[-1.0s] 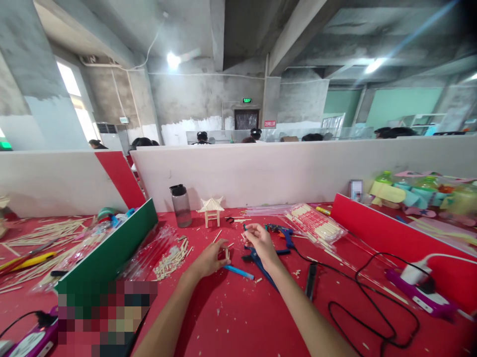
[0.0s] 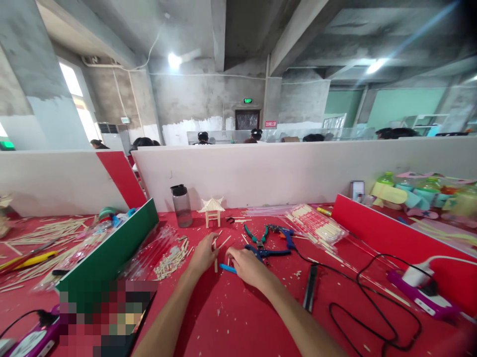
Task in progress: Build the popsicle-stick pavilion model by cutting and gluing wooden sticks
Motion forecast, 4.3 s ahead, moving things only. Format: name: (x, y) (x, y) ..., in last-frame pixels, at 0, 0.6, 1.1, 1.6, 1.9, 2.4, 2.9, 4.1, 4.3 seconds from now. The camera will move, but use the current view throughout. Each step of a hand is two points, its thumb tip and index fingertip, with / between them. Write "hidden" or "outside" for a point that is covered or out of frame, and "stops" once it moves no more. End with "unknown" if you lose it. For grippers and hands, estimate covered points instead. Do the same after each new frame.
left hand: (215, 250)/(219, 237) (215, 248)/(219, 236) (216, 248)/(219, 235) (219, 247)/(221, 236) (217, 248)/(220, 236) (217, 249)/(221, 238) (219, 247)/(222, 236) (244, 261)/(245, 251) (258, 279)/(260, 277)
right hand: (235, 260)/(227, 258) (237, 268)/(224, 266) (235, 269)/(221, 264) (234, 262)/(221, 260) (246, 253)/(243, 242) (260, 256)/(251, 236) (265, 251)/(259, 238) (255, 227)/(256, 228) (263, 222)/(263, 223)

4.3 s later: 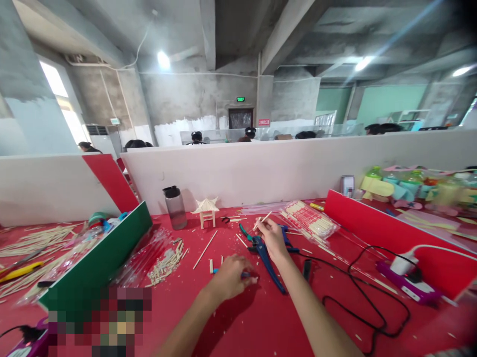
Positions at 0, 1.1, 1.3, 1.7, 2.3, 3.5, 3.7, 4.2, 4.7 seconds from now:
long thin wooden stick: (264, 220) (259, 221) (256, 223) (240, 235) (236, 239) (237, 235) (240, 232) (239, 234) (236, 237)
right hand: (256, 221)/(257, 222) (253, 222)/(252, 224) (249, 224)/(249, 226) (234, 240)/(235, 240) (232, 243)/(234, 243) (233, 239)/(233, 241) (236, 236)/(237, 237) (236, 237)/(236, 237) (235, 240)/(235, 240)

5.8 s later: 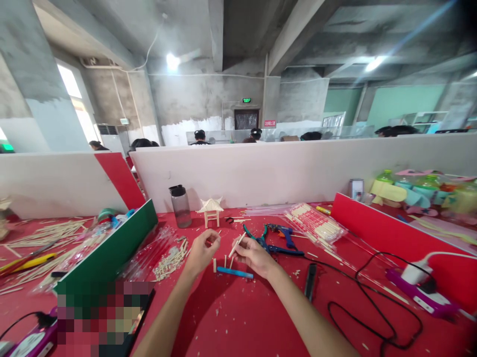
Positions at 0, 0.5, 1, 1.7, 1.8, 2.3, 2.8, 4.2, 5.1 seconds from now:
left hand: (216, 240)/(218, 243) (185, 247)/(187, 248) (227, 253)/(233, 249) (231, 249)/(236, 245) (231, 250)/(236, 245) (230, 250)/(234, 246) (229, 251)/(235, 247) (232, 245)/(232, 247) (237, 252)/(235, 258)
right hand: (235, 248)/(235, 248) (232, 248)/(233, 249) (235, 243)/(236, 243) (238, 239)/(236, 238) (238, 239)/(235, 238) (237, 239)/(236, 238) (237, 241)/(237, 240) (236, 243)/(236, 243) (232, 246)/(233, 248)

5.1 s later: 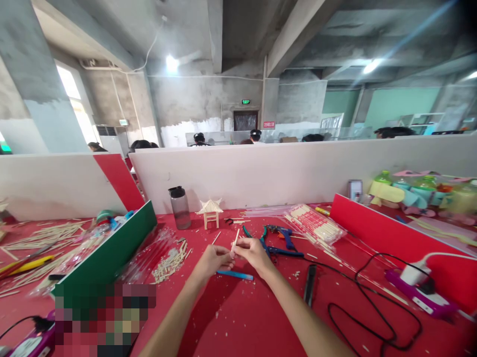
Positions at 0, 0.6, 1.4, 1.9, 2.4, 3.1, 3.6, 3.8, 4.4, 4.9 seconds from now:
blue marker pen: (234, 274) (234, 274) (234, 274) (234, 274) (234, 274) (234, 274) (229, 270) (233, 248) (227, 247) (233, 238)
long thin wooden stick: (235, 243) (235, 246) (235, 244) (235, 244) (230, 242) (225, 240) (220, 237) stops
left hand: (237, 253)/(235, 260) (234, 249)/(232, 253) (238, 256)/(232, 252) (237, 258)/(233, 258) (234, 254)/(228, 253) (229, 249)/(224, 250) (223, 247)/(219, 247) stops
right hand: (232, 247)/(233, 249) (233, 247)/(233, 250) (233, 247)/(233, 251) (234, 244)/(232, 252) (239, 239)/(237, 241) (251, 240)/(249, 243) (236, 271)/(236, 273) (236, 253)/(232, 258) (227, 249)/(225, 254) (234, 241)/(231, 249)

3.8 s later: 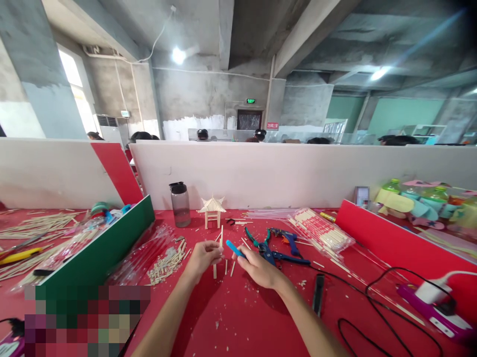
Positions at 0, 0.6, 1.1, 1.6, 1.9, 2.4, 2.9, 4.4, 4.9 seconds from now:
blue marker pen: (238, 252) (231, 250) (238, 241) (252, 244) (254, 245) (252, 248) (251, 248) (253, 246) (248, 263)
long thin wooden stick: (221, 238) (222, 239) (225, 239) (232, 241) (233, 241) (232, 243) (232, 242) (231, 241) (222, 237)
left hand: (226, 249)/(222, 249) (226, 248)/(224, 250) (228, 250)/(224, 250) (235, 253)/(231, 253) (237, 254)/(233, 254) (237, 253)/(232, 254) (237, 254)/(233, 254) (236, 252)/(232, 253) (227, 247)/(223, 249)
right hand: (239, 257)/(235, 262) (231, 252)/(227, 257) (238, 243)/(234, 251) (241, 243)/(242, 242) (242, 242)/(243, 244) (240, 244)/(242, 246) (239, 244)/(242, 247) (243, 241)/(245, 244) (240, 274)/(237, 268)

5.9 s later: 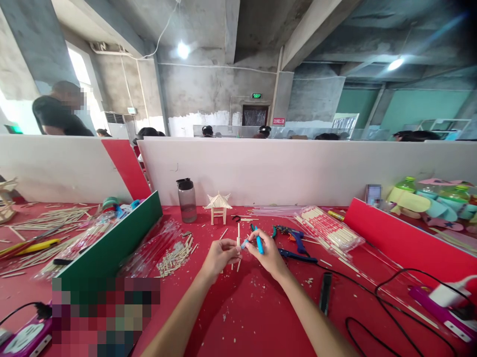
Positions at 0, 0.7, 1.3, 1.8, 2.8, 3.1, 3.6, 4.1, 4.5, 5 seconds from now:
blue marker pen: (258, 241) (258, 242) (266, 233) (265, 233) (257, 236) (253, 240) (222, 249) (191, 258) stops
translucent blue pen cap: (244, 244) (244, 244) (240, 241) (241, 240) (242, 242) (246, 253) (226, 260) (205, 268) (188, 274) (188, 274)
long thin wooden stick: (238, 236) (238, 234) (234, 232) (234, 231) (233, 233) (227, 227) (221, 219) (224, 223) (241, 236) (243, 241)
left hand: (244, 248)/(239, 248) (242, 247)/(239, 247) (238, 244)/(234, 245) (238, 243)/(235, 244) (241, 244)/(235, 244) (233, 237)/(230, 237) (227, 230)/(225, 228) (231, 234)/(230, 233) (245, 251)/(243, 249) (246, 254)/(244, 253)
right hand: (248, 243)/(251, 242) (247, 246)/(250, 244) (258, 231)/(252, 228) (258, 231)/(255, 236) (252, 235)/(248, 238) (248, 238)/(248, 235) unknown

